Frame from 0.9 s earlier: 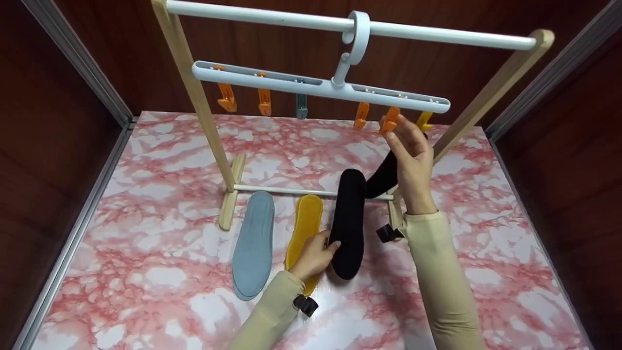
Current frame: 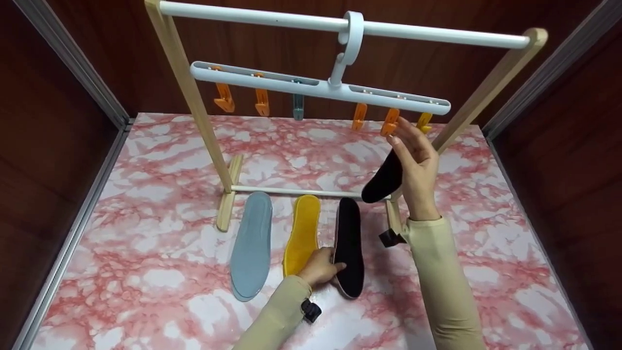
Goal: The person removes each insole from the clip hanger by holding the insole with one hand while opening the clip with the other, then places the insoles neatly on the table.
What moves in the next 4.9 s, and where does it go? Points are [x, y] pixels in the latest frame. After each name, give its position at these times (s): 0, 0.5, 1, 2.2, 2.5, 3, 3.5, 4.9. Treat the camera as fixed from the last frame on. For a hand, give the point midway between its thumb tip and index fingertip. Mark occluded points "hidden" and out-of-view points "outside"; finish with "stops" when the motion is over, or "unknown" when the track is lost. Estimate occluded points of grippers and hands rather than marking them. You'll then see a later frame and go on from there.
black insole: [387, 175] [387, 175] [387, 175] [393, 179] [393, 182] [392, 191] [379, 202] [356, 245]
yellow hanger clip: [424, 122] [424, 122] [422, 128] [426, 126] [426, 132] [421, 135] [424, 130] [428, 131]
left hand: [348, 260] [342, 249] [355, 216] [375, 193] [375, 196] [374, 202] [365, 217] [353, 260]
right hand: [402, 128] [409, 133] [439, 137] [437, 123] [436, 123] [432, 123] [435, 120] [438, 127]

